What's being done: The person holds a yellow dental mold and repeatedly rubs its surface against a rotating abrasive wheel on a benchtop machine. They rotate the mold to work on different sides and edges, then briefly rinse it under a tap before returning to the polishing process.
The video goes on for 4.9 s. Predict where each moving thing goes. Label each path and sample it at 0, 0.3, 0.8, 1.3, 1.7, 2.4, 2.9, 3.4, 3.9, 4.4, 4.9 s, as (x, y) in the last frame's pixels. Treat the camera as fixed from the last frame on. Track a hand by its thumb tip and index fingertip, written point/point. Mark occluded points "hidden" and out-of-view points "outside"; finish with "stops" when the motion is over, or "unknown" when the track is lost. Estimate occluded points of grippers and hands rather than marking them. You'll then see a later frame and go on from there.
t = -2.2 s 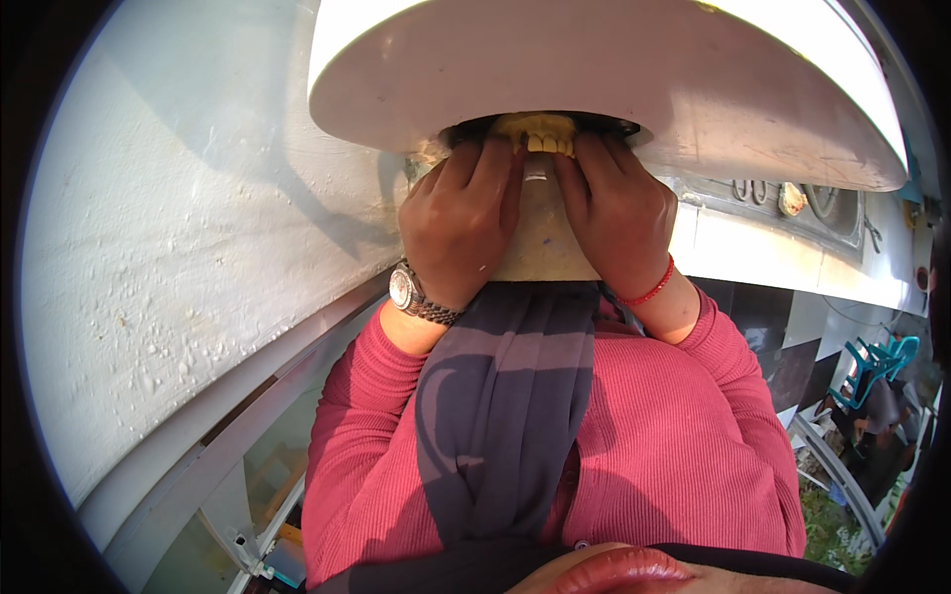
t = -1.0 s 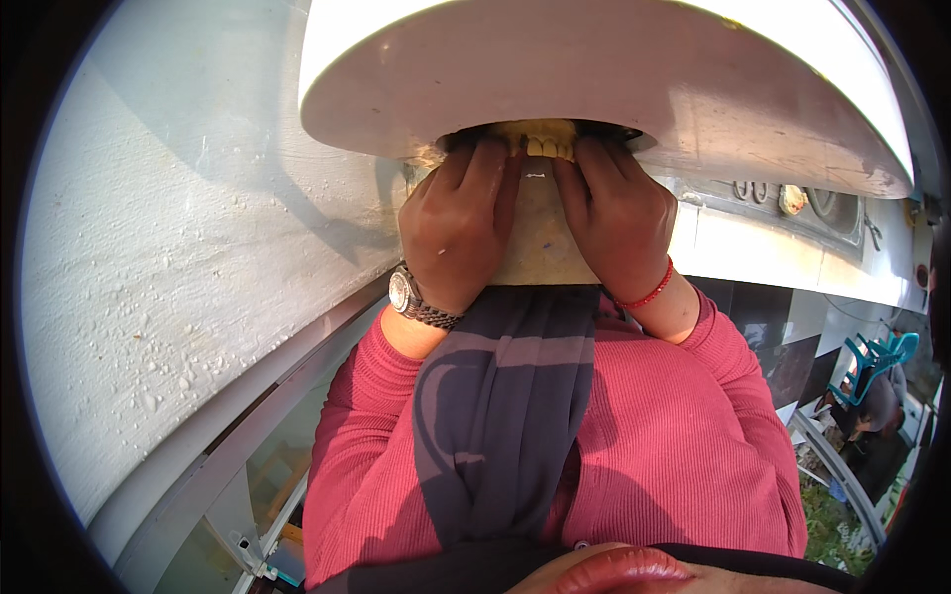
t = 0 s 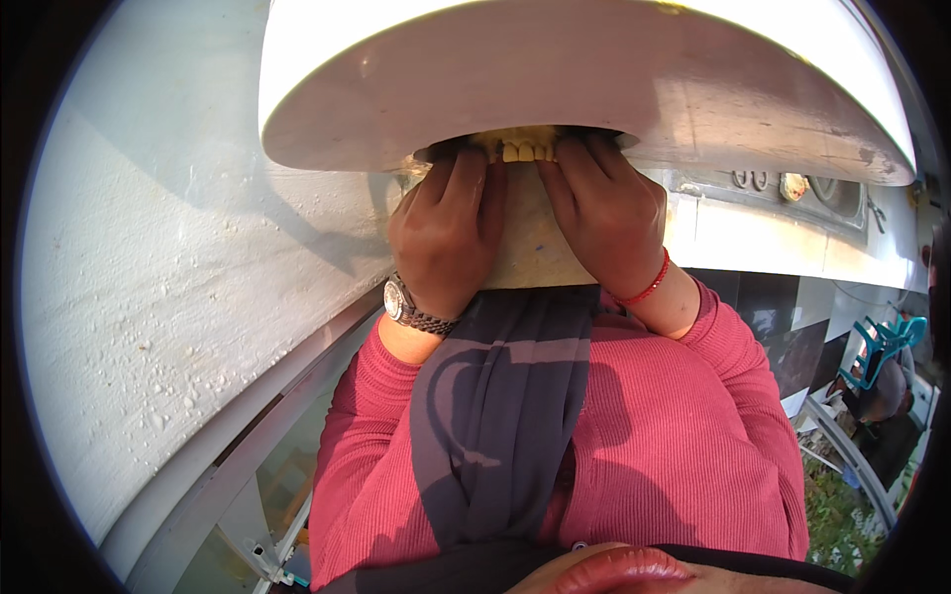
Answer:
yellow dental mold: (516, 144) (514, 144) (512, 145) (553, 228) (647, 271) (779, 286) (789, 281) (753, 270) (608, 253) (531, 202) (527, 187)
left hand: (494, 165)/(482, 165) (492, 167)/(482, 164) (491, 170)/(479, 169) (536, 253)/(487, 211) (647, 332)/(631, 265) (757, 305)/(774, 277) (774, 314)/(785, 278) (752, 314)/(750, 272) (632, 308)/(593, 246) (524, 228)/(489, 182) (486, 209)/(475, 168)
right hand: (554, 160)/(555, 153) (552, 161)/(555, 157) (548, 161)/(556, 158) (588, 220)/(596, 201) (648, 242)/(666, 208) (795, 254)/(795, 250) (808, 235)/(801, 250) (755, 247)/(779, 233) (632, 238)/(646, 208) (568, 203)/(578, 180) (553, 203)/(573, 177)

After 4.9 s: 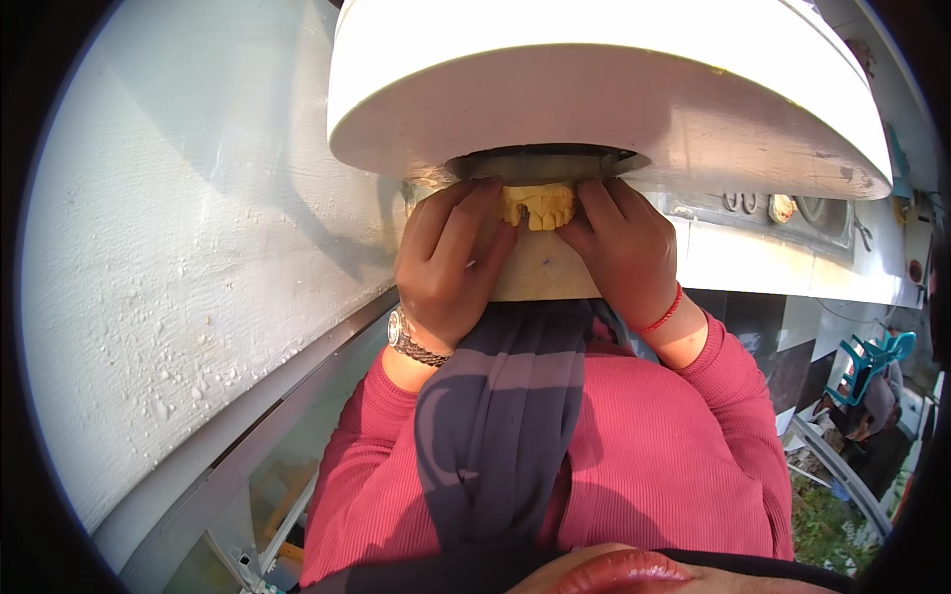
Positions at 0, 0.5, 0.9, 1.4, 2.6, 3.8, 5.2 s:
yellow dental mold: (536, 205) (535, 214) (533, 221) hidden hidden (519, 189) (523, 188)
left hand: (497, 224)/(491, 183) (497, 232)/(491, 217) (496, 226)/(493, 210) (480, 244)/(470, 207) (481, 205)/(483, 190) (477, 200)/(482, 177) (486, 200)/(486, 186)
right hand: (559, 221)/(580, 196) (573, 223)/(588, 234) (568, 215)/(565, 208) (556, 254)/(552, 208) (558, 194)/(552, 181) (548, 190)/(551, 166) (560, 191)/(560, 184)

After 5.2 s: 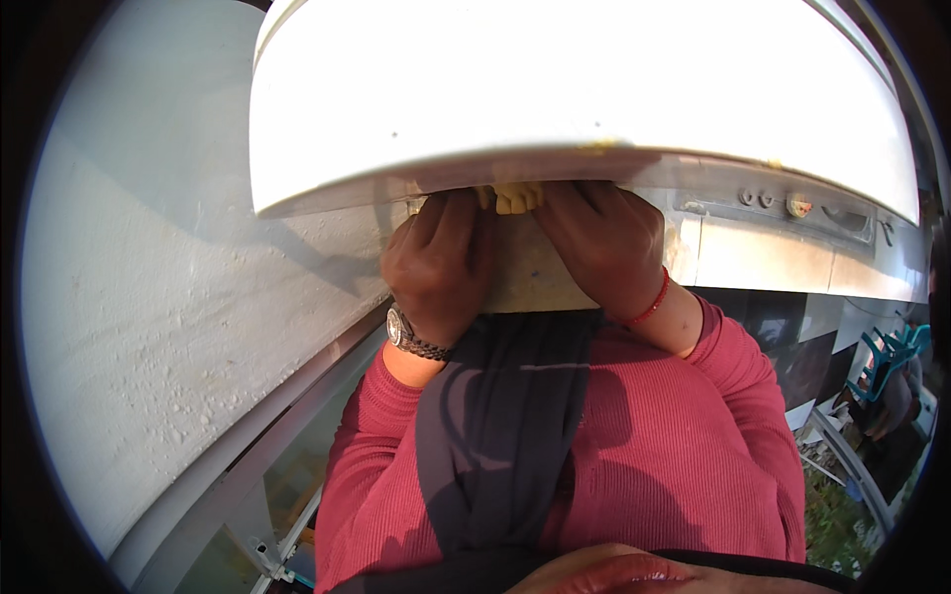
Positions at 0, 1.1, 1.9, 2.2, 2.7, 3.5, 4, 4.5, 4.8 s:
yellow dental mold: (511, 198) (632, 319) (795, 316) (802, 302) (761, 297) (504, 204) (505, 174) (494, 178) (493, 179)
left hand: (475, 211)/(473, 197) (597, 381)/(587, 287) (779, 336)/(793, 292) (793, 315)/(794, 273) (754, 307)/(750, 272) (492, 243)/(453, 218) (483, 202)/(465, 197) (478, 203)/(461, 205) (475, 201)/(460, 194)
right hand: (550, 199)/(549, 192) (654, 280)/(664, 262) (783, 280)/(820, 277) (796, 283)/(824, 281) (765, 271)/(790, 264) (549, 221)/(561, 217) (536, 191)/(550, 183) (540, 193)/(538, 171) (541, 193)/(537, 173)

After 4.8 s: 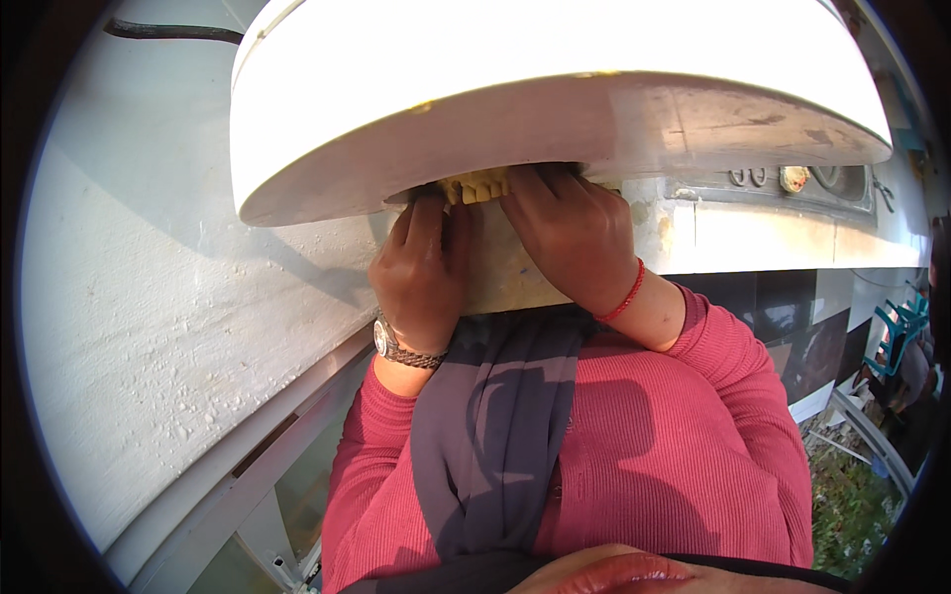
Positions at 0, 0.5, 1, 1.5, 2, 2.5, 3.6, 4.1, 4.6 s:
yellow dental mold: (474, 184) (472, 185) (477, 201) (577, 286) (605, 310) (642, 313) (511, 213) (510, 200) (515, 196)
left hand: (459, 207)/(443, 202) (458, 207)/(443, 214) (458, 222)/(437, 218) (536, 282)/(500, 278) (582, 298)/(564, 298) (590, 351)/(605, 361) (487, 233)/(461, 222) (474, 216)/(466, 208) (478, 211)/(468, 197)
right hand: (521, 193)/(515, 174) (520, 193)/(516, 178) (527, 206)/(525, 192) (607, 245)/(615, 235) (615, 256)/(631, 242) (613, 266)/(632, 240) (541, 220)/(553, 220) (542, 200)/(551, 202) (541, 201)/(541, 179)

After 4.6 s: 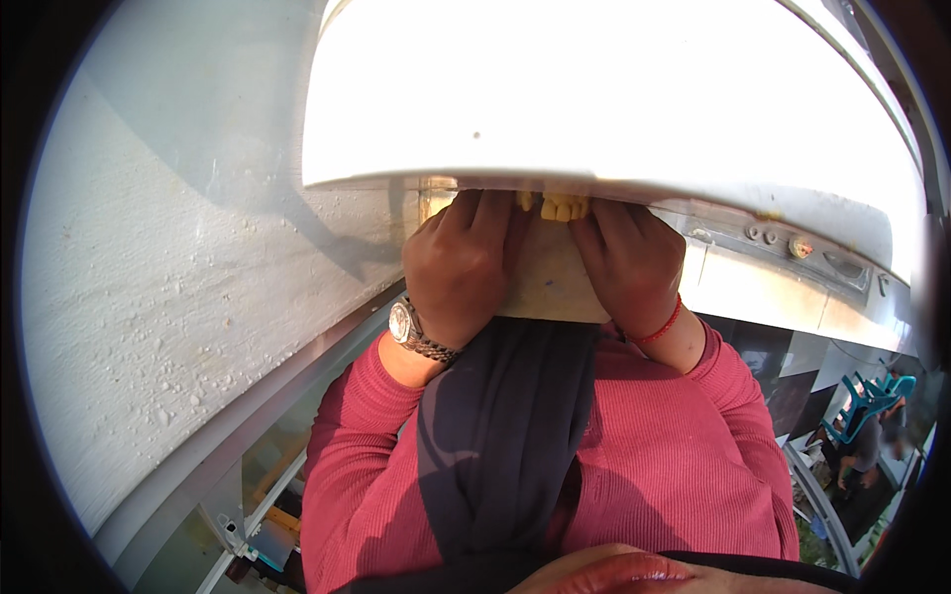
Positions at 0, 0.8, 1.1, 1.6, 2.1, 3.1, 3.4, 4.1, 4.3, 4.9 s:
yellow dental mold: (554, 205) (554, 201) (555, 200) (582, 276) (652, 340) (552, 202) (552, 183) stops
left hand: (512, 211)/(506, 195) (521, 205)/(510, 182) (519, 205)/(511, 183) (532, 282)/(511, 271) (635, 362)/(621, 338) (529, 231)/(501, 226) (524, 204)/(505, 192) (523, 196)/(512, 191) stops
right hand: (576, 216)/(585, 195) (579, 209)/(589, 182) (579, 205)/(587, 190) (611, 245)/(623, 227) (670, 303)/(679, 276) (585, 225)/(599, 223) (584, 208)/(593, 198) (585, 198)/(596, 191) stops

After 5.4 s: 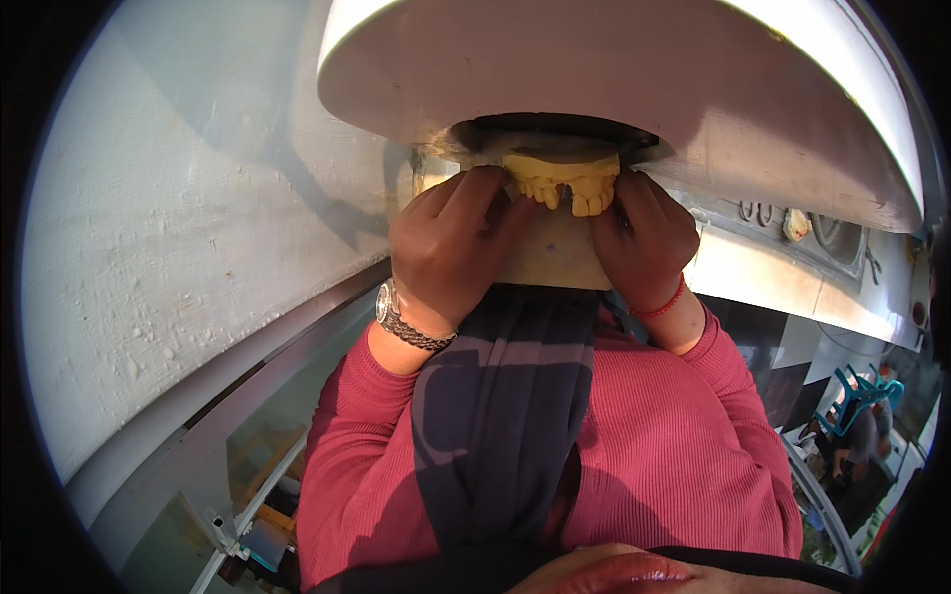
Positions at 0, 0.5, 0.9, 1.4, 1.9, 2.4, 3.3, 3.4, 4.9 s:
yellow dental mold: (562, 181) (658, 292) (734, 311) (775, 276) (774, 271) (766, 259) (636, 274) (622, 266) hidden
left hand: (521, 200)/(502, 174) (622, 320)/(604, 267) (711, 319)/(693, 296) (772, 308)/(771, 282) (766, 293)/(765, 277) (764, 279)/(758, 268) (612, 309)/(622, 285) (595, 299)/(605, 275) (502, 174)/(506, 147)
right hand: (592, 189)/(604, 165) (654, 238)/(693, 217) (723, 258)/(766, 266) (766, 261)/(784, 240) (784, 265)/(784, 250) (778, 258)/(771, 238) (658, 260)/(673, 245) (645, 257)/(659, 242) (571, 172)/(581, 183)

